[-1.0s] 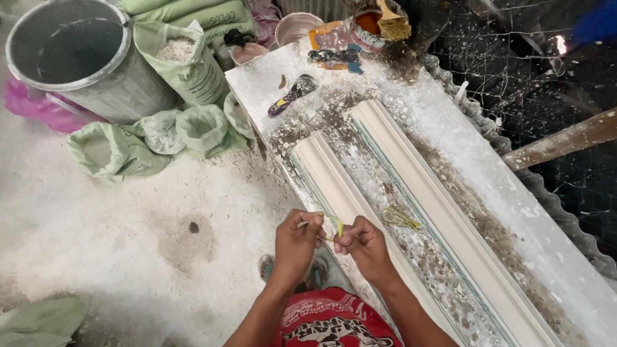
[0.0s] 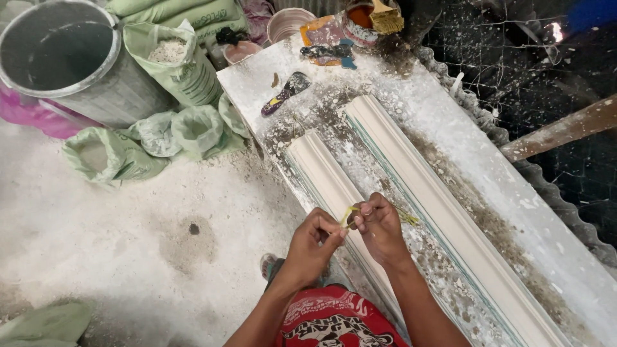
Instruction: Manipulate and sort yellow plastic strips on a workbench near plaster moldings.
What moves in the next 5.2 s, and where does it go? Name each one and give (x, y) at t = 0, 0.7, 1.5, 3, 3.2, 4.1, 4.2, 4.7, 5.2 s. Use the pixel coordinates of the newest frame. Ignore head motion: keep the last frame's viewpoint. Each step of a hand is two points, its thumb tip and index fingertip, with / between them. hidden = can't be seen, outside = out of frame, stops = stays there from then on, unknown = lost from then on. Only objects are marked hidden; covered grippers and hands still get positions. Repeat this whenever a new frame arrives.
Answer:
single yellow plastic strip: (348, 216) (362, 210) hidden hidden hidden hidden hidden hidden hidden
bundle of yellow plastic strips: (405, 218) (405, 218) (429, 217) (429, 207) (425, 216) outside outside outside outside
left hand: (345, 234)/(337, 238) (342, 206)/(348, 210) (397, 208)/(399, 201) (387, 211)/(388, 209) (390, 214)/(392, 210) outside/(320, 328) outside outside outside
right hand: (366, 212)/(367, 213) (382, 208)/(387, 211) (421, 230)/(426, 231) (411, 221)/(412, 219) (406, 219)/(406, 217) (352, 331)/(353, 320) outside outside outside

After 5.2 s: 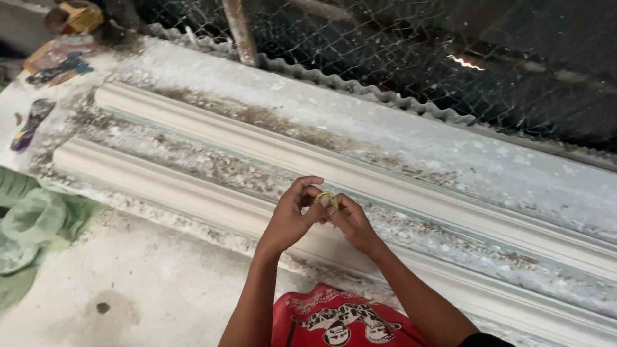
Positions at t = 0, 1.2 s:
left hand: (325, 204)/(323, 181) (323, 214)/(314, 202)

